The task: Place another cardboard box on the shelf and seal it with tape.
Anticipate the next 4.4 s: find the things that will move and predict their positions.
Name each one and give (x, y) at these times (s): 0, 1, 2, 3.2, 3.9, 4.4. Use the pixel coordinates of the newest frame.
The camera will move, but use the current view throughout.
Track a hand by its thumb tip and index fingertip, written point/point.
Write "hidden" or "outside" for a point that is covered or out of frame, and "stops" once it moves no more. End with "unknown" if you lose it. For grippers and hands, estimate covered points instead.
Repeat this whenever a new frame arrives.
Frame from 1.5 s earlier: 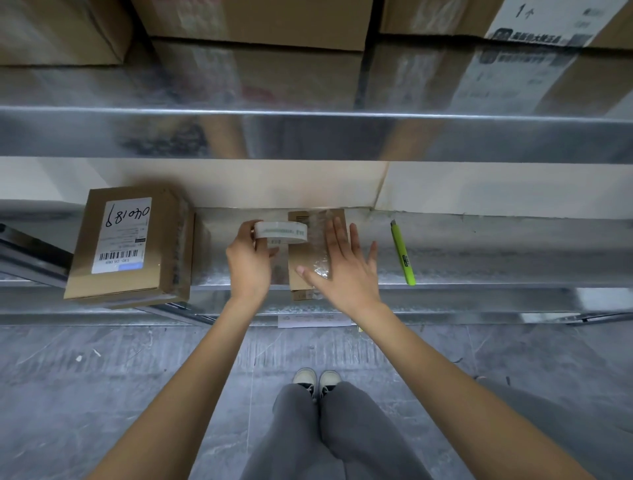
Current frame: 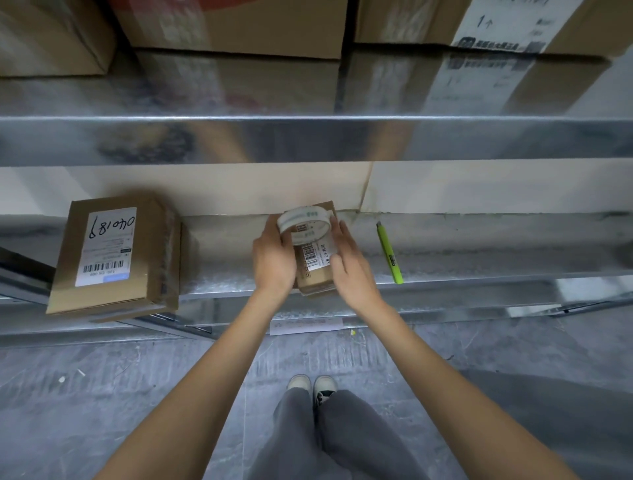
small cardboard box with red print: (312, 249) (317, 240) (320, 243) (328, 237) (318, 242) (316, 242)
roll of clear tape: (304, 225) (270, 246) (304, 222) (281, 226) (296, 220) (305, 223)
left hand: (276, 226)/(283, 219) (288, 247)/(303, 250) (284, 227)/(285, 238) (262, 233)/(267, 231) (301, 230)/(299, 227) (290, 230)/(288, 223)
right hand: (337, 249)/(333, 215) (288, 270)/(323, 220) (341, 248)/(344, 218) (330, 241)/(345, 212) (323, 249)/(328, 219) (341, 250)/(339, 214)

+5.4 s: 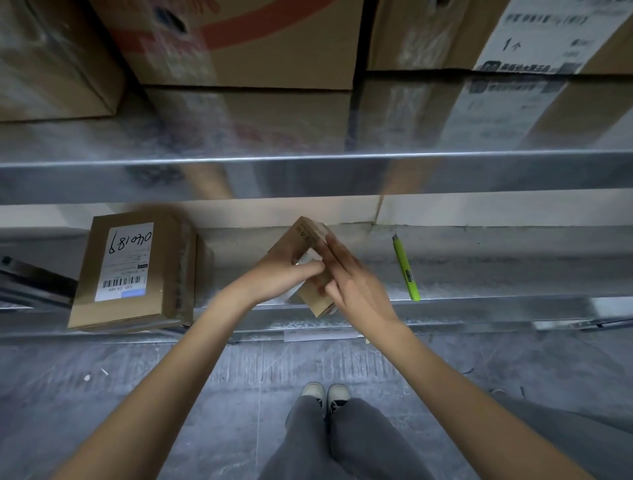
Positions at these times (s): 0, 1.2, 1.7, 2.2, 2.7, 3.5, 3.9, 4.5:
small cardboard box with red print: (309, 263) (307, 267) (321, 257) (345, 258) stops
roll of clear tape: (300, 272) (276, 294) (303, 273) (323, 254) stops
lime green utility knife: (407, 267) (407, 267) (407, 267) (405, 254) (408, 231) (406, 246) (388, 247) (398, 282)
left hand: (324, 263)/(326, 244) (306, 267)/(305, 278) (321, 241)/(323, 248) (349, 242)/(341, 246) (347, 236)/(343, 248) (344, 235)/(341, 246) stops
right hand: (324, 275)/(320, 242) (327, 275)/(319, 249) (343, 262)/(336, 229) (400, 245)/(404, 228) (409, 240)/(400, 234) (413, 248)/(408, 248) (364, 241)/(371, 219) (334, 266)/(349, 225)

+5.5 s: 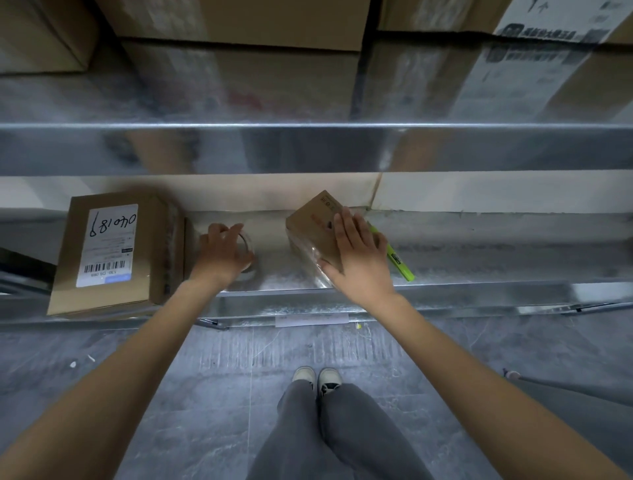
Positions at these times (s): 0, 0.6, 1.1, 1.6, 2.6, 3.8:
small cardboard box with red print: (324, 236) (336, 245) (339, 247) (340, 247) (336, 247) (335, 258)
left hand: (250, 253)/(241, 227) (279, 218)/(267, 194) (305, 228)/(302, 218) (304, 228)/(305, 218) (300, 226)/(303, 219) (301, 235)/(304, 236)
right hand: (319, 259)/(339, 225) (325, 272)/(330, 209) (308, 282)/(325, 209) (313, 243)/(320, 213) (344, 260)/(367, 223) (316, 297)/(322, 264)

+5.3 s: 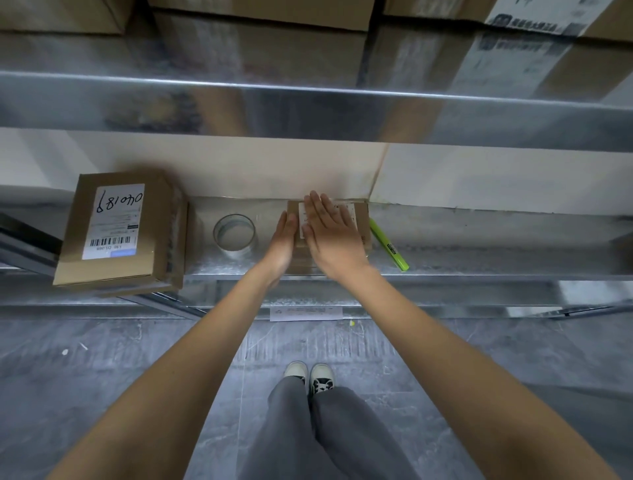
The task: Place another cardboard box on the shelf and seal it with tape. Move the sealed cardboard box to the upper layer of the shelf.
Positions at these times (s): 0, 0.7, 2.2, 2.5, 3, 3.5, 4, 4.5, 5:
small cardboard box with red print: (328, 236) (327, 236) (333, 244) (333, 236) (332, 230) (332, 228) (363, 259) (556, 308) hidden
left hand: (295, 213)/(288, 208) (286, 209)/(295, 203) (280, 224)/(292, 230) (297, 219)/(300, 213) (295, 208)/(298, 206) (289, 219)/(303, 221) (306, 262)/(329, 256) (412, 327)/(461, 309) unknown
right hand: (307, 225)/(310, 202) (338, 231)/(358, 209) (348, 253)/(368, 234) (351, 211)/(366, 222) (313, 233)/(320, 203) (376, 225)/(369, 228) (430, 260)/(416, 239) outside unknown

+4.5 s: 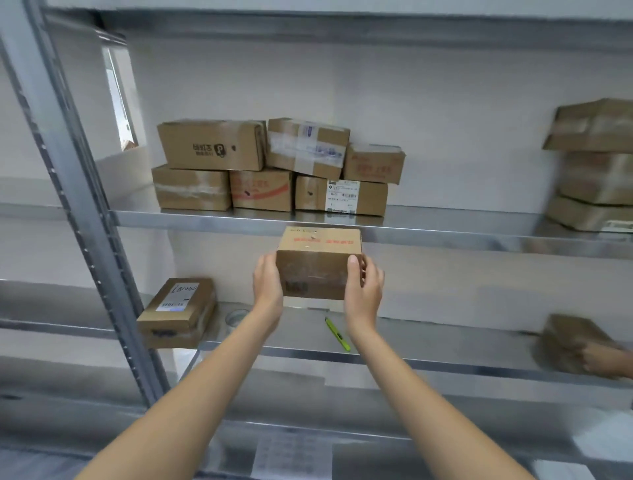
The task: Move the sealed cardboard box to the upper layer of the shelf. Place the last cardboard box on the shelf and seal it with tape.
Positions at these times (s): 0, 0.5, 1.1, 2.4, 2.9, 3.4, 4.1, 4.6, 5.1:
small cardboard box with red print: (318, 261) (287, 131) (229, 66) (222, 93) (222, 93) hidden hidden hidden hidden
cardboard box with handwritten number label: (180, 311) (180, 311) (180, 311) (180, 311) (180, 311) (178, 309) (205, 306) (295, 319) (294, 327)
left hand: (272, 254)/(288, 256) (227, 111)/(254, 119) (182, 43)/(203, 54) (181, 99)/(185, 94) (155, 228)/(156, 225) (156, 293)/(159, 297) (186, 312)/(165, 312) (256, 298)/(257, 316) (262, 314)/(259, 318)
right hand: (352, 258)/(356, 254) (337, 116)/(327, 115) (267, 53)/(270, 62) (233, 88)/(257, 77) (186, 206)/(194, 211) (207, 299)/(213, 310) (218, 297)/(231, 300) (320, 296)/(320, 303) (332, 300)/(325, 310)

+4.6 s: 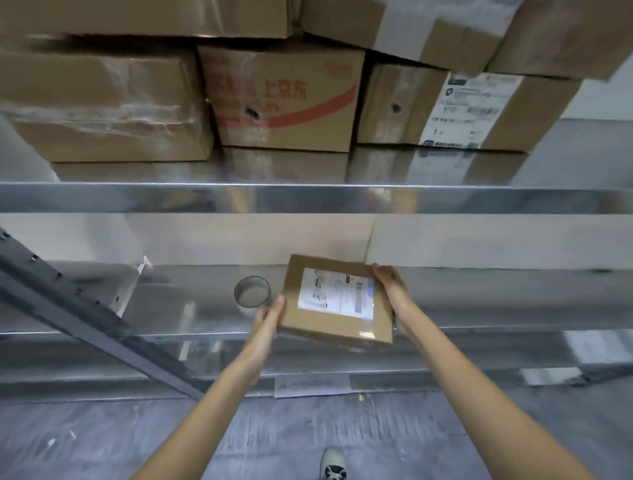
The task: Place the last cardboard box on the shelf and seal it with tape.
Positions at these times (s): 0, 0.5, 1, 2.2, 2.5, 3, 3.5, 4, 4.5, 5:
cardboard box with handwritten number label: (335, 301) (333, 306) (328, 291) (329, 289) (328, 296) (308, 295) (310, 294) stops
roll of clear tape: (252, 294) (252, 294) (252, 294) (252, 294) (252, 294) (252, 294) (233, 312) (317, 298) (352, 323) (350, 347)
left hand: (283, 293)/(283, 305) (288, 301)/(282, 300) (279, 287)/(277, 282) (269, 282)/(282, 279) (287, 288)/(281, 285) (249, 285)/(257, 284) (234, 320)/(240, 320) (329, 302)/(331, 304) (367, 329)/(366, 326) (362, 320)/(365, 350)
right hand: (371, 268)/(370, 275) (386, 270)/(371, 278) (365, 268)/(363, 265) (387, 271)/(365, 278) (378, 275)/(360, 290) (362, 287)/(347, 314) (351, 281)/(347, 291) (324, 258)/(323, 285) (343, 299)/(345, 304) (351, 268)/(355, 277)

